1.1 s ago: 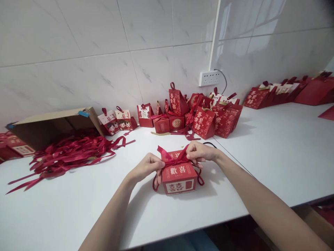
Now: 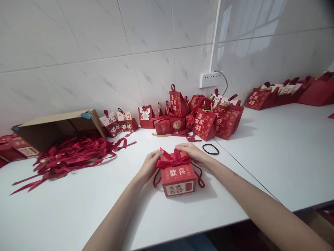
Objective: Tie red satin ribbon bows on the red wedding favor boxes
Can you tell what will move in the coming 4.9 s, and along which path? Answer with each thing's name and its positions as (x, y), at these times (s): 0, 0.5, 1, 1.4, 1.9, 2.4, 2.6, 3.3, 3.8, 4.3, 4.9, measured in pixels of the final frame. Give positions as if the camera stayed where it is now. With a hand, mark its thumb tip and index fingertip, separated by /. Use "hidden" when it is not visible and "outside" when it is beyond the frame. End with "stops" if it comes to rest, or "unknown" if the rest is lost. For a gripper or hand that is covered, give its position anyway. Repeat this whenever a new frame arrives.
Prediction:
red favor box with white double-happiness label: (177, 176) (176, 178) (176, 178) (176, 178) (217, 156) (262, 195) (258, 207) (246, 225) (250, 199) (221, 196) (238, 178)
left hand: (166, 152)/(164, 158) (169, 159)/(165, 164) (169, 161)/(167, 165) (160, 151)/(160, 158) (160, 154)/(161, 162) (163, 156)/(163, 164) (163, 155)/(164, 161) (237, 164)/(231, 181) (182, 163)/(188, 166) (194, 164)/(196, 162) (199, 167)/(203, 173)
right hand: (174, 149)/(177, 152) (175, 160)/(175, 160) (173, 153)/(178, 158) (184, 187)/(172, 156) (247, 160)/(212, 160) (302, 201)/(246, 192) (302, 208)/(247, 199) (276, 212)/(244, 213) (266, 231)/(296, 182) (251, 215)/(275, 174) (276, 192)/(286, 167)

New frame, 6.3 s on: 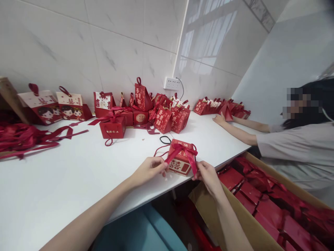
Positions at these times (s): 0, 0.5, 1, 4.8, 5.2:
red favor box with white double-happiness label: (181, 158) (181, 157) (220, 162) hidden hidden
left hand: (169, 164)/(167, 172) (171, 171)/(169, 181) (139, 144)/(139, 151) (152, 153)/(150, 165) (131, 148)/(131, 158)
right hand: (193, 163)/(197, 169) (184, 166)/(188, 142) (236, 162)/(221, 160) unknown

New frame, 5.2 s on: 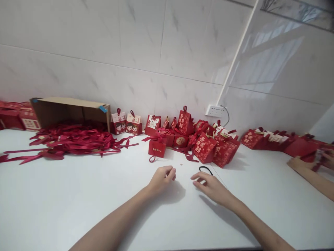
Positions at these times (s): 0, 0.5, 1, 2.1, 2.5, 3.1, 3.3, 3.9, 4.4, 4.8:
red favor box with gold oval emblem: (157, 146) (157, 146) (171, 176) (171, 179) (166, 178) (168, 179) (169, 179) (174, 175) (169, 179) (170, 178)
left hand: (175, 170)/(172, 180) (160, 159)/(161, 166) (145, 147)/(148, 148) (155, 164)/(152, 174) (143, 151)/(136, 161) (125, 135)/(129, 137) (130, 134)/(132, 139) (173, 121)/(178, 116) (131, 133)/(121, 148) (158, 173)/(150, 175)
right hand: (194, 181)/(191, 180) (160, 148)/(161, 141) (179, 158)/(175, 155) (183, 168)/(189, 173) (196, 158)/(203, 164) (207, 147)/(203, 156) (204, 147)/(193, 144) (198, 137)/(185, 129) (200, 142)/(203, 157) (177, 172)/(183, 176)

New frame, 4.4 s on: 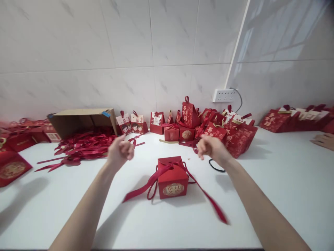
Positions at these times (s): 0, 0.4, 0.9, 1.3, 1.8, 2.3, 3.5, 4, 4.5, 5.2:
red favor box with gold oval emblem: (172, 178) (173, 176) (174, 178) (176, 181) (177, 182) (176, 181) (175, 182) (177, 182) stops
left hand: (128, 135)/(121, 151) (161, 172)/(154, 174) (161, 175)/(155, 178) (159, 181)/(150, 183) (157, 180)/(150, 180) (159, 176)/(152, 177) (160, 167)/(162, 169) (174, 155)/(172, 160) (175, 155)/(172, 158) (175, 167)/(176, 170)
right hand: (202, 136)/(208, 151) (180, 170)/(189, 173) (184, 171)/(192, 173) (188, 175)/(193, 177) (191, 178)/(197, 177) (190, 175)/(194, 177) (175, 162)/(169, 162) (175, 165)/(172, 167) (173, 168)/(179, 161) (178, 164)/(180, 163)

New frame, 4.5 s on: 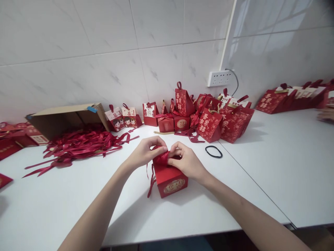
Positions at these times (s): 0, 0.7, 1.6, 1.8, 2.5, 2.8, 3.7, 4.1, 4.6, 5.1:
left hand: (167, 147)/(165, 150) (168, 160)/(169, 162) (165, 154)/(168, 163) (161, 151)/(164, 160) (159, 165)/(162, 164) (159, 165)/(162, 167) (155, 162)/(155, 169) (154, 163)/(155, 169) (153, 164)/(153, 171) (157, 161)/(151, 171)
right hand: (167, 161)/(172, 153) (171, 156)/(173, 155) (171, 158)/(170, 162) (174, 156)/(173, 160) (184, 153)/(182, 158) (181, 154)/(185, 159) (175, 158)/(187, 165) (178, 159)/(191, 163) (180, 161)/(192, 163) (178, 162)/(190, 166)

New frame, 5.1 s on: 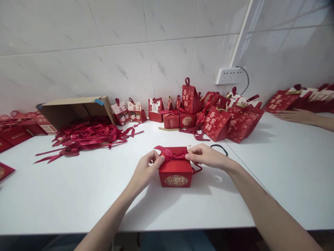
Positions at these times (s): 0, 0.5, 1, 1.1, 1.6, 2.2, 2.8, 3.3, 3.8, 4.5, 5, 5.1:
red favor box with gold oval emblem: (175, 168) (177, 169) (176, 169) (177, 171) (175, 172) (168, 158) (170, 155) (169, 156) (167, 162) (166, 166) stops
left hand: (163, 155)/(157, 165) (165, 158)/(158, 166) (171, 166)/(159, 146) (157, 157)/(146, 141) (159, 161)/(154, 154) (158, 173)/(156, 170) (143, 161)/(142, 169) (158, 168)/(151, 173) (150, 159)/(151, 161) (158, 157)/(156, 156) (137, 152)/(136, 157) (144, 158)/(141, 169)
right hand: (184, 157)/(196, 162) (187, 160)/(198, 162) (189, 142)/(185, 152) (192, 139)/(191, 156) (188, 170)/(178, 143) (173, 175)/(172, 140) (172, 171)/(176, 139) (173, 172)/(174, 141) (173, 177)/(172, 144) (172, 182)/(169, 148) stops

